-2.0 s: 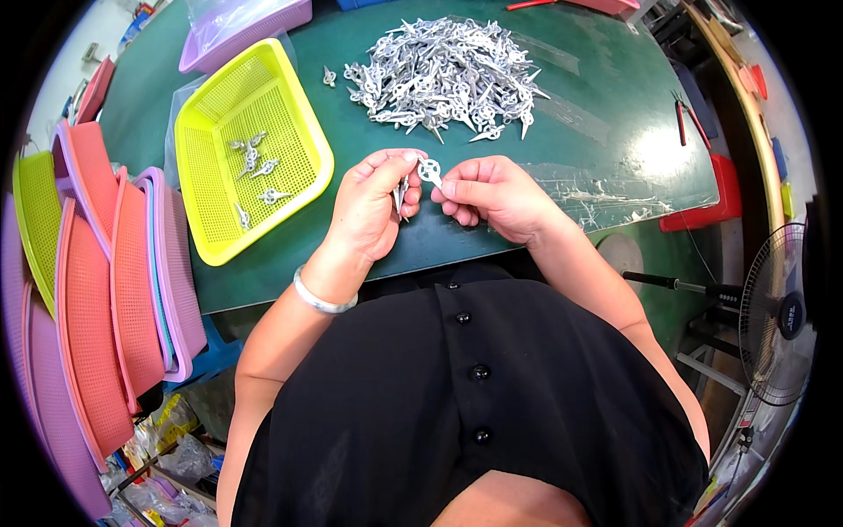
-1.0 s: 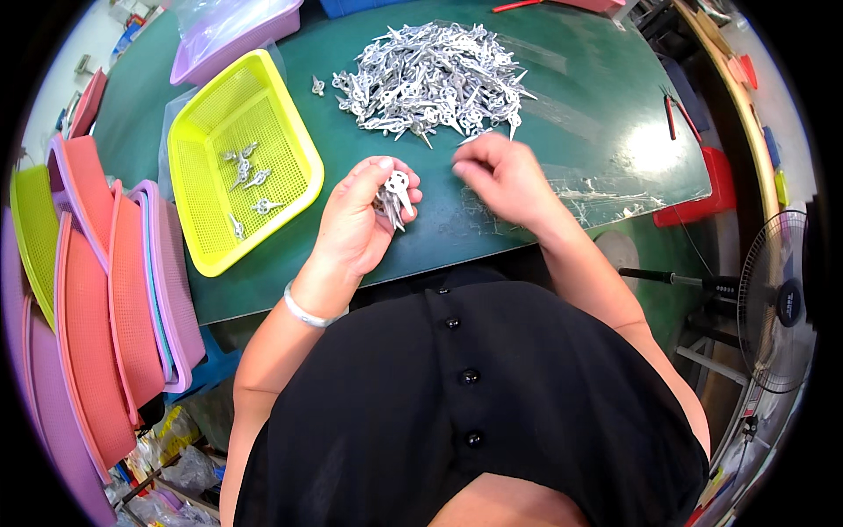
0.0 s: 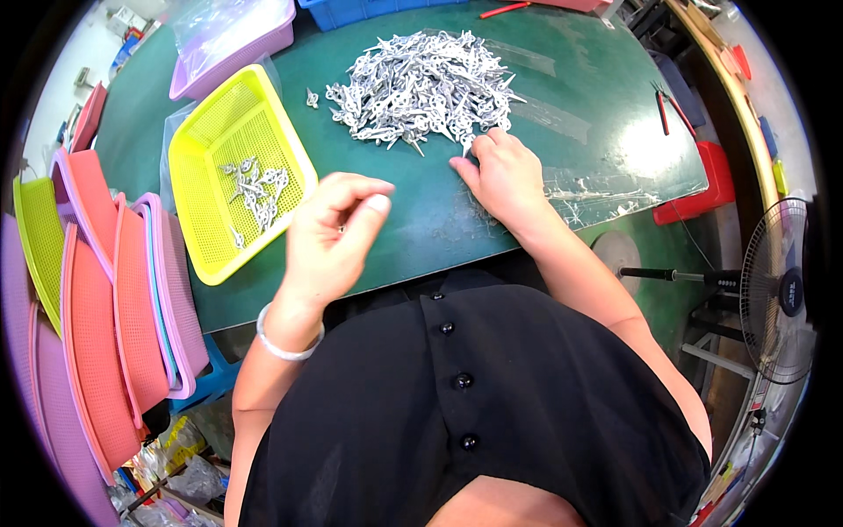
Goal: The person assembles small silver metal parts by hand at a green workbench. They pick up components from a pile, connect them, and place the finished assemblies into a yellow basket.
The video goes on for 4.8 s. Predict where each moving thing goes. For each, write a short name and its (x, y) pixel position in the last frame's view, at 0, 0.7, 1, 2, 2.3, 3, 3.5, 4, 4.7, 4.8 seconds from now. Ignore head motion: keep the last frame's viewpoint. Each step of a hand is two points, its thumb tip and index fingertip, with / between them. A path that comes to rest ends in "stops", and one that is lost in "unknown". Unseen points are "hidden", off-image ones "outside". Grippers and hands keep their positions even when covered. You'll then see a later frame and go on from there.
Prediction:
silver pointed metal part: hidden (416, 183) (407, 183) (390, 191) (382, 205) hidden hidden hidden hidden hidden
left hand: (371, 200)/(382, 191) (399, 177)/(411, 169) (392, 177)/(405, 168) (377, 173)/(396, 177) (381, 178)/(394, 177) (391, 125)/(399, 115) (388, 123)/(401, 123) (390, 130)/(406, 126) (380, 132)/(400, 129) (380, 131)/(400, 129)
right hand: (467, 162)/(482, 159) (440, 205)/(448, 203) (426, 209)/(433, 205) (455, 136)/(460, 130) (456, 104)/(463, 102) (425, 137)/(428, 137) (426, 155)/(424, 159) (427, 163)/(427, 170) stops

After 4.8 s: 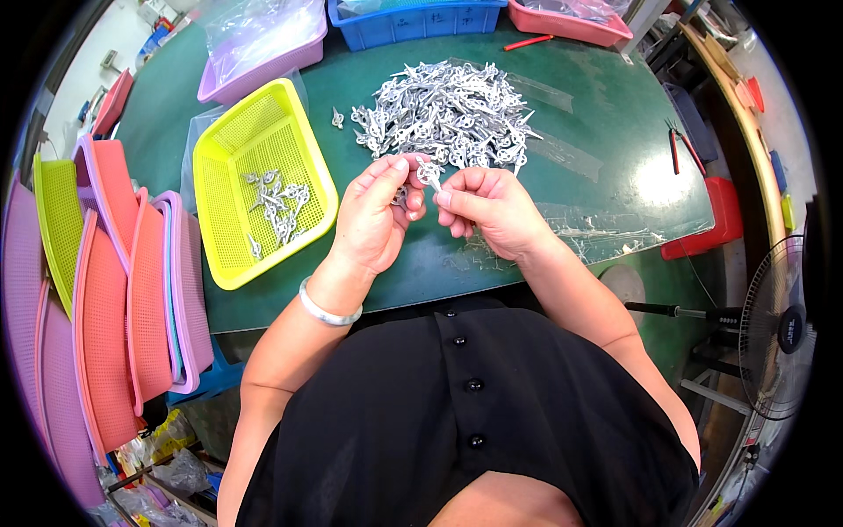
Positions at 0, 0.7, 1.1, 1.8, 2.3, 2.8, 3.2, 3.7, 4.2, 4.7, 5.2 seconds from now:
silver pointed metal part: (428, 173) (405, 197) hidden hidden hidden hidden hidden hidden hidden hidden hidden
silver pointed metal part: hidden hidden hidden (428, 185) (429, 191) (430, 187) (424, 195) (397, 214) hidden hidden hidden
silver pointed metal part: hidden hidden hidden hidden hidden hidden hidden hidden (431, 173) (429, 198) (426, 198)
small bunch of silver metal parts: (400, 196) (405, 209) (401, 218) (404, 222) (404, 225) (404, 221) (407, 218) (395, 224) (399, 224) stops
left hand: (401, 161)/(421, 160) (394, 175)/(414, 175) (407, 188)/(414, 179) (413, 175)/(423, 171) (411, 177)/(425, 173) (409, 175)/(425, 172) (404, 180)/(425, 180) (396, 190)/(407, 187) (413, 179)/(417, 170) (417, 180)/(422, 179) (410, 186)/(427, 183)
right hand: (443, 195)/(442, 201) (467, 163)/(478, 158) (467, 171)/(475, 169) (448, 206)/(452, 204) (442, 212)/(440, 220) (442, 212)/(445, 220) (432, 218)/(435, 218) (451, 164)/(453, 157) (440, 181)/(443, 180) (446, 215)/(437, 222) (438, 221)/(437, 226)

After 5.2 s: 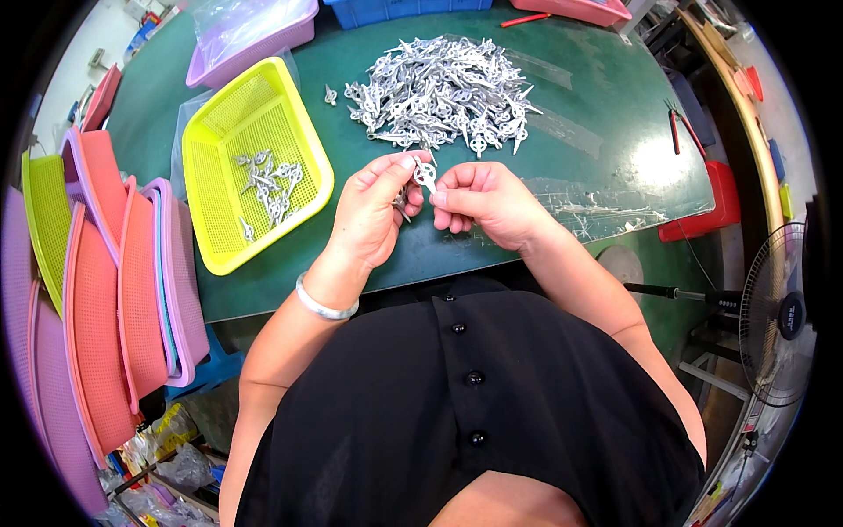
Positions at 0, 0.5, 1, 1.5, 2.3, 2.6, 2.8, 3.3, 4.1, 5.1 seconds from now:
silver pointed metal part: (424, 173) (421, 176) (391, 206) hidden hidden hidden hidden hidden hidden hidden
silver pointed metal part: hidden hidden hidden hidden (418, 172) (420, 172) (423, 180) (412, 3) outside outside
small bunch of silver metal parts: (400, 202) (399, 202) (391, 213) (393, 210) (395, 214) (396, 216) (396, 221) (391, 246) (385, 249) (387, 254)
left hand: (407, 160)/(424, 157) (403, 159)/(422, 161) (394, 173)/(402, 172) (401, 169)/(407, 169) (404, 165)/(409, 170) (406, 169)/(417, 168) (402, 177)/(415, 175) (398, 210)/(410, 205) (398, 222)/(409, 218) (399, 225)/(413, 221)
right hand: (437, 195)/(437, 201) (433, 198)/(435, 206) (441, 163)/(448, 161) (443, 156)/(449, 159) (437, 189)/(435, 197) (436, 192)/(437, 199) (440, 196)/(439, 204) (429, 23)/(433, 30) outside outside

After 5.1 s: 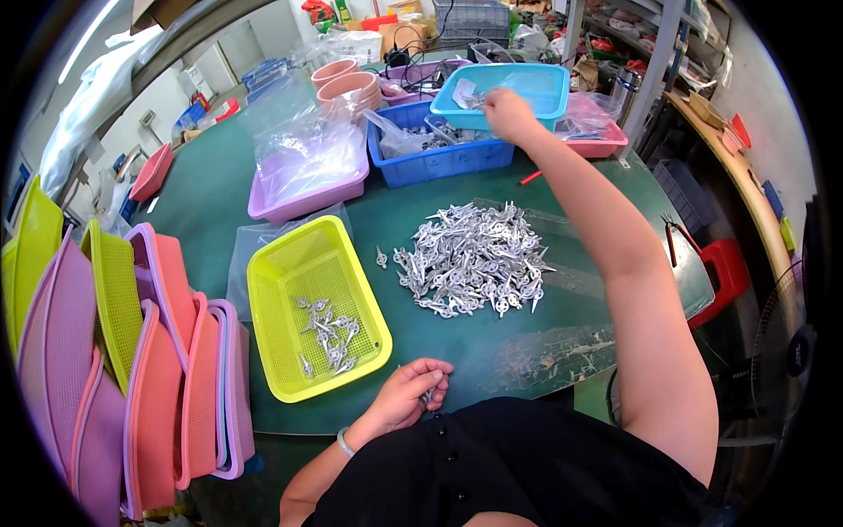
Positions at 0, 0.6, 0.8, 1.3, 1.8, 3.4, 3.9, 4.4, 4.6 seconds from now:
light blue plastic basket: (501, 96) (484, 107) (484, 107) (451, 87) (425, 108) (445, 133) stops
small bunch of silver metal parts: (428, 397) (427, 397) (424, 396) (422, 395) (421, 390) (421, 384) (348, 353) (331, 334) (331, 334)
left hand: (438, 374)/(450, 370) (436, 375)/(447, 371) (437, 374)/(448, 371) (435, 372)/(446, 369) (433, 371)/(443, 368) (434, 361)/(435, 356) (366, 353)/(366, 332) (297, 344)/(303, 328) (324, 438)/(306, 420)
right hand: (482, 110)/(484, 107) (510, 93)/(510, 79) (542, 102)/(550, 76) (503, 86)/(508, 89) (454, 123)/(471, 112) unknown

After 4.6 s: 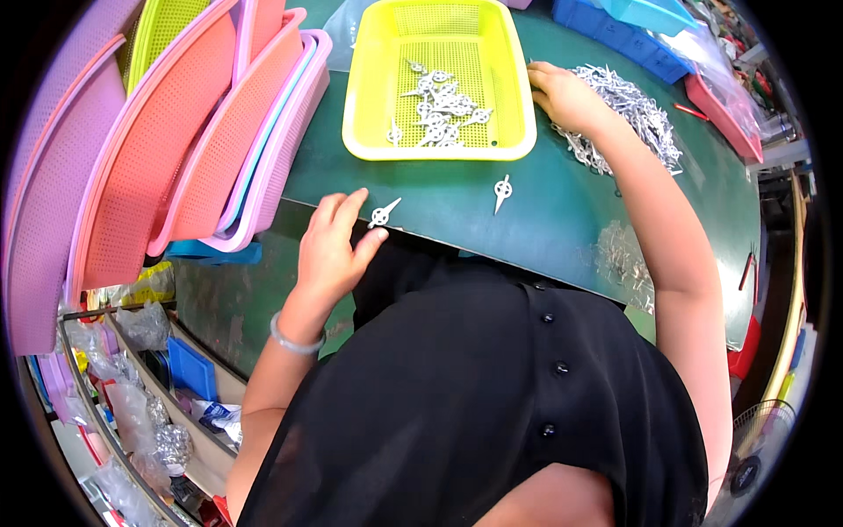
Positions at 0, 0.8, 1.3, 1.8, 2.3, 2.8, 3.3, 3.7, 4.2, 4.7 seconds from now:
silver pointed metal part: (381, 216) (427, 191) (503, 201) (523, 207) (526, 211) (523, 186) hidden hidden hidden hidden
silver pointed metal part: hidden hidden hidden (586, 149) (586, 149) (586, 149) (574, 144) (578, 146) (594, 195) (595, 194)
left hand: (373, 231)/(362, 200) (407, 192)/(409, 181) (482, 197)/(490, 191) (505, 203)/(515, 196) (509, 205)/(512, 199) (501, 178)/(505, 175) (468, 161)/(478, 141) (505, 188)/(510, 156) (581, 193)/(581, 188) (570, 190)/(575, 188)
right hand: (532, 97)/(522, 80) (581, 174)/(578, 166) (541, 224)/(532, 217) (546, 224)/(540, 224) (553, 225)/(541, 230) (563, 214)/(556, 216) (580, 137)/(584, 135) (581, 144)/(579, 138) (604, 204)/(603, 189) (583, 221)/(571, 226)

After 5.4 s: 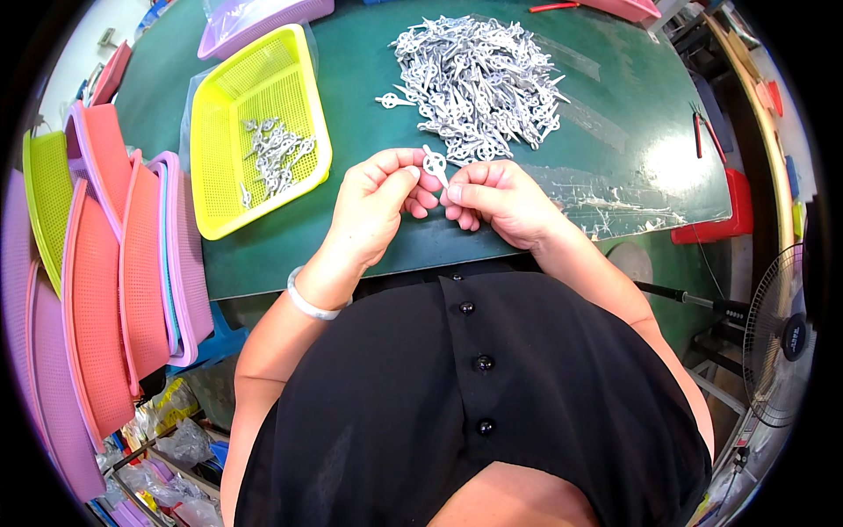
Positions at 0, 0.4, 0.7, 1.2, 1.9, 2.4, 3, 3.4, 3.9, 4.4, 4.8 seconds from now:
silver pointed metal part: (435, 163) (435, 163) (434, 164) (435, 171) (432, 184) (434, 185) (435, 183) (436, 185) (416, 199) (387, 204) hidden
left hand: (413, 166)/(430, 158) (420, 166)/(432, 157) (431, 170)/(437, 160) (431, 172)/(440, 162) (428, 180)/(431, 186) (422, 178)/(429, 188) (420, 176)/(428, 189) (421, 175)/(429, 188) (332, 227)/(327, 211) (376, 236)/(369, 192) (355, 246)/(352, 203)
right hand: (451, 191)/(449, 200) (452, 192)/(450, 201) (448, 195)/(447, 206) (449, 199)/(448, 204) (449, 214)/(454, 215) (452, 208)/(453, 220) (458, 203)/(457, 213) (457, 205)/(457, 217) (439, 222)/(442, 233) (418, 213)/(430, 215) (374, 235)/(385, 227)

